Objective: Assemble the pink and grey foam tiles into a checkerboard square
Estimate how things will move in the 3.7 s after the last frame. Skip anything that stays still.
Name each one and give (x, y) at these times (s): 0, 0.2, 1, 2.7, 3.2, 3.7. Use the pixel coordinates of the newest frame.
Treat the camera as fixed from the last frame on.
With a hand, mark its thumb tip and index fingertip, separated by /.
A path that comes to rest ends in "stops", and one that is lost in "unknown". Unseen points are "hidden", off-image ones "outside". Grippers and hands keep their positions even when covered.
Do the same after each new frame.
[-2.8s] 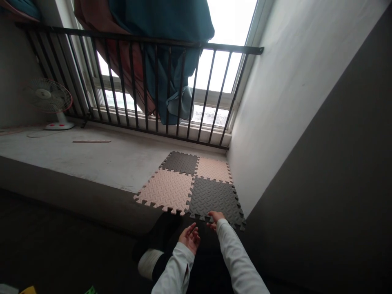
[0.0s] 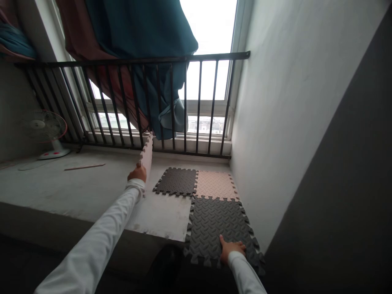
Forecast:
pink foam tile: (146, 158) (169, 160) (181, 178) (153, 167) (135, 215) (134, 217)
grey foam tile: (176, 181) (176, 181) hidden (154, 171) hidden hidden
left hand: (143, 166)/(140, 168) (169, 171)/(168, 172) (185, 192)/(184, 191) (143, 174)/(140, 171) (126, 250)/(129, 243) (126, 251)/(131, 245)

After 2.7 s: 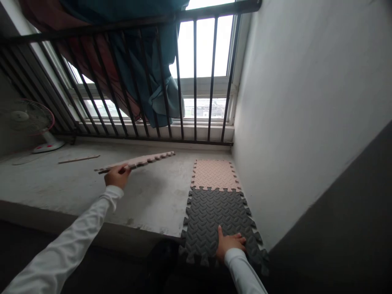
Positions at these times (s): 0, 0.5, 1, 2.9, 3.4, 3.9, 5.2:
pink foam tile: (136, 161) (113, 220) (113, 222) (122, 210) (122, 210) hidden hidden
pink foam tile: (215, 175) (215, 175) (215, 175) (215, 171) (207, 160) (125, 212) (119, 215)
left hand: (129, 168)/(128, 165) (117, 247)/(122, 240) (117, 249)/(124, 241) (198, 174)/(199, 171) (188, 157)/(189, 152) (74, 211)/(76, 204) (118, 244)/(121, 240)

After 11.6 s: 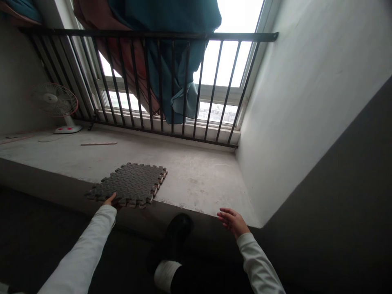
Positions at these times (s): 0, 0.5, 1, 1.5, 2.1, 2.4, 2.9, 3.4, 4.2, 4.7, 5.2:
pink foam tile: hidden hidden hidden (131, 186) (131, 186) (131, 186) (131, 186) (132, 185) (167, 187) (192, 195) (182, 192)
grey foam tile: hidden (129, 185) (158, 186) (188, 187) (224, 199) (226, 202) (228, 202) (228, 202) (229, 204) (238, 205) (233, 203)
right hand: (220, 212)/(220, 210) (215, 213)/(215, 210) (226, 216)/(226, 213) (238, 215)/(237, 214) (241, 220)/(241, 219) (240, 221)/(241, 219) (245, 212)/(247, 217) unknown

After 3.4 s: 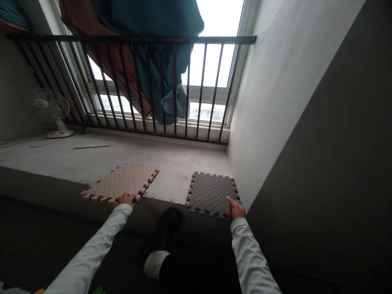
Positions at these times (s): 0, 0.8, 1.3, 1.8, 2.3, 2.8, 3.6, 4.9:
pink foam tile: (122, 182) (157, 183) (180, 189) (171, 187) (167, 186) (166, 185) (167, 186) (163, 188)
left hand: (133, 203)/(135, 197) (168, 200)/(172, 194) (199, 207)/(200, 199) (191, 201)/(192, 197) (188, 200)/(189, 197) (188, 200)/(190, 197) (187, 205)/(189, 198) unknown

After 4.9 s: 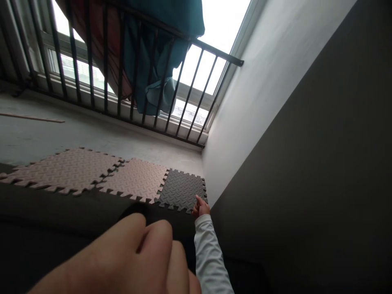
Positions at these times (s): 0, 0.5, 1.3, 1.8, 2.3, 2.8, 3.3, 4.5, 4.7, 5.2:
pink foam tile: (66, 169) (66, 169) (66, 169) (66, 169) (66, 169) (66, 169) (66, 169) (66, 169) (73, 169) (95, 166)
pink foam tile: (135, 179) (135, 179) (137, 177) (136, 177) (139, 177) (139, 176) (141, 175) (144, 173) stops
right hand: (197, 195)/(201, 206) (197, 194)/(201, 206) (185, 206)/(190, 200) (182, 202)/(191, 193) stops

